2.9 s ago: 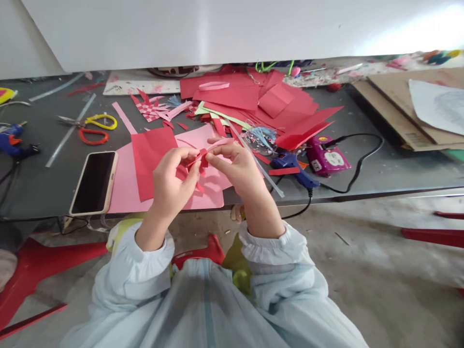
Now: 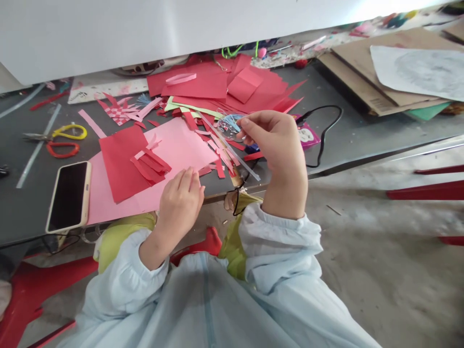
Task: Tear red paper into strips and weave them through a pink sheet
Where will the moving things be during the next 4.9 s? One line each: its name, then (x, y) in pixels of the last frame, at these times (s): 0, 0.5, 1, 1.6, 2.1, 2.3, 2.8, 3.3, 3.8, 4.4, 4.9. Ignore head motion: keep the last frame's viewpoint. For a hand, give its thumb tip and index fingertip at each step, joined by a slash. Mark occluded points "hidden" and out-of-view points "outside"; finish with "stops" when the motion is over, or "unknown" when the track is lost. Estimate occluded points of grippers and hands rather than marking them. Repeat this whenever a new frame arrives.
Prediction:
folded pink paper strip: (181, 78) (181, 78) (181, 78) (181, 78) (181, 78) (179, 92) (162, 134) (179, 162) (142, 181) (128, 197) (126, 198)
pink paper sheet: (180, 153) (155, 138) (165, 153) (165, 158) (169, 161) stops
left hand: (200, 188)/(201, 174) (156, 181)/(153, 157) (168, 193)/(174, 175) (157, 186)/(168, 179) (149, 183)/(160, 175) (150, 182)/(161, 175) (164, 172)/(161, 159) (181, 177)/(188, 186) (136, 176)/(155, 188) (124, 201)/(148, 206) (121, 197)/(142, 202)
right hand: (237, 123)/(237, 128) (240, 121)/(239, 126) (229, 128)/(229, 133) (184, 109)/(182, 111) (188, 95)/(182, 98) (185, 94)/(183, 99) (154, 125)/(155, 124) (176, 145)/(180, 141) (154, 169)/(142, 167) (134, 188)/(125, 193) (135, 197)/(124, 196)

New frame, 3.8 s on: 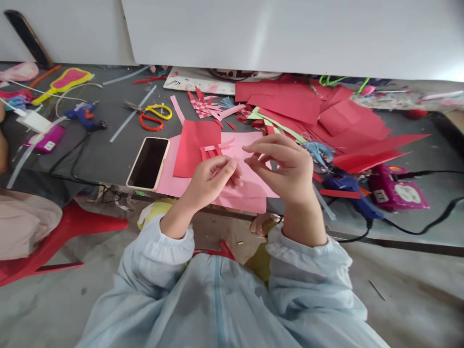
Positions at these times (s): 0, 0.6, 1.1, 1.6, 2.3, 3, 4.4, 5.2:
red paper strips woven with a pink band: (212, 154) (212, 154) (212, 154) (212, 154) (212, 164) (213, 164) (219, 161) (219, 161)
folded pink paper strip: (239, 166) (220, 176) (215, 176) (220, 177) (241, 162) (252, 162) (214, 180) (215, 178)
left hand: (245, 160)/(240, 178) (225, 178)/(228, 190) (220, 173)/(220, 185) (223, 178)/(221, 194) (199, 154)/(191, 166) (206, 150)/(211, 154) (211, 179)/(207, 184) (207, 181)/(204, 188)
right hand: (248, 159)/(240, 154) (225, 169)/(215, 171) (219, 178)/(210, 173) (226, 174)/(218, 173) (246, 154)/(235, 149) (254, 157)/(249, 152) (219, 182)/(217, 182) (235, 157)/(229, 183)

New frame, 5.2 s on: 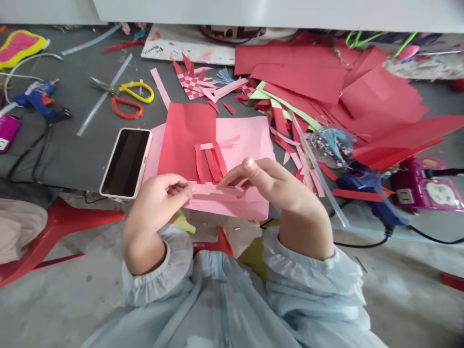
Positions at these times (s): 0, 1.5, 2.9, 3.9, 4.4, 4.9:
folded pink paper strip: (205, 189) (213, 186) (213, 192) (204, 189) (217, 195) (208, 185)
left hand: (196, 188)/(193, 194) (204, 189)/(201, 193) (206, 193)/(202, 199) (203, 181)/(196, 188) (199, 179)/(192, 187) (196, 176)/(192, 186)
right hand: (230, 165)/(223, 191) (218, 187)/(232, 192) (221, 192)/(229, 198) (216, 191)/(218, 199) (235, 189)/(244, 199) (225, 182)/(228, 194)

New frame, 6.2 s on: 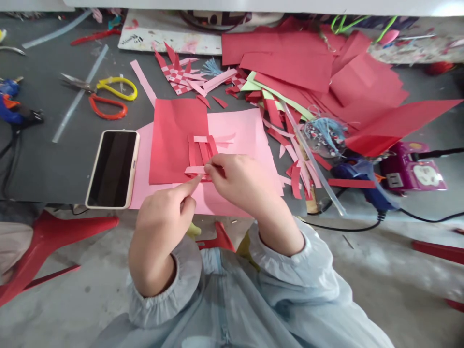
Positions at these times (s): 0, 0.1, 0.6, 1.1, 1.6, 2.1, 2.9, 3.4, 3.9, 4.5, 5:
folded pink paper strip: (197, 170) (198, 167) (198, 163) (198, 159) (199, 159) (200, 151) (200, 152) (206, 149) (205, 150) (207, 149) (209, 145)
left hand: (185, 197)/(196, 180) (185, 196)/(194, 182) (186, 189)/(197, 182) (186, 178)/(190, 172) (188, 167)/(192, 167) (186, 176)/(191, 174) (195, 173)/(199, 164) (192, 174)/(199, 156) (192, 175)/(200, 160) (185, 178)/(199, 167) (182, 177)/(199, 167)
right hand: (212, 167)/(215, 180) (211, 166)/(213, 179) (210, 160)/(206, 166) (212, 156)/(211, 153) (212, 156)/(209, 153) (213, 148)/(212, 146) (213, 149)/(212, 147) (218, 132)/(217, 143) (219, 146)/(216, 143) (219, 149)/(216, 140) (220, 141)/(217, 133)

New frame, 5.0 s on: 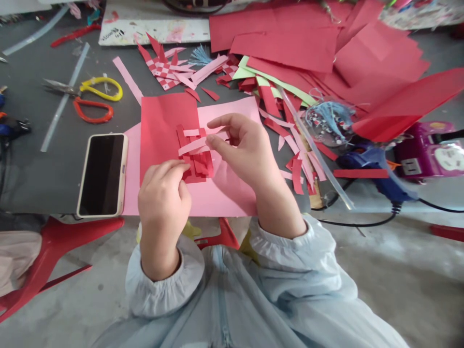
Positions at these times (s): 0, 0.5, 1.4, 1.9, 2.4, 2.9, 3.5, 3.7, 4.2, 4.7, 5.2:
left hand: (172, 181)/(191, 168) (184, 180)/(199, 164) (185, 176)/(191, 155) (185, 177)/(192, 156) (186, 177)/(193, 157) (186, 177)/(196, 161) (186, 177)/(195, 156) (187, 176)/(196, 154) (182, 180)/(193, 164) (190, 179)/(201, 158) (191, 179)/(198, 162)
right hand: (210, 139)/(207, 130) (210, 140)/(207, 131) (204, 175)/(206, 170) (201, 171)/(203, 169) (207, 166)/(205, 171) (203, 159)/(209, 166) (204, 165)/(206, 165) (201, 167)/(204, 164) (216, 156)/(213, 163) (213, 147)/(208, 153) (204, 144)/(214, 163)

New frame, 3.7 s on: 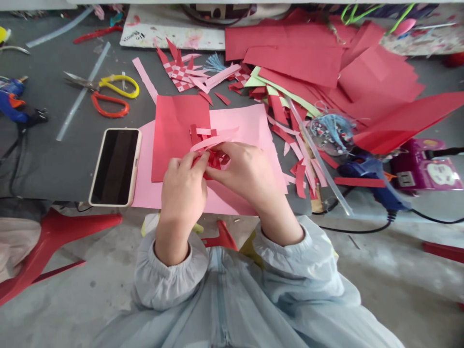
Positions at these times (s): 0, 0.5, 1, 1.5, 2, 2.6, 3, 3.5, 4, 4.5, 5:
left hand: (196, 173)/(205, 153) (191, 176)/(202, 162) (199, 176)/(210, 157) (199, 176)/(207, 161) (199, 176)/(207, 164) (197, 175)/(203, 159) (197, 175)/(202, 161) (198, 175)/(205, 155) (200, 176)/(210, 159) stops
right hand: (211, 165)/(213, 162) (225, 155)/(222, 162) (224, 146)/(218, 152) (218, 142)/(224, 161) (239, 151)/(228, 148) (243, 147)/(239, 156) (228, 144)/(224, 156) (222, 149)/(226, 154) (229, 148)/(225, 149) (239, 144)/(230, 131) (238, 145)/(234, 133)

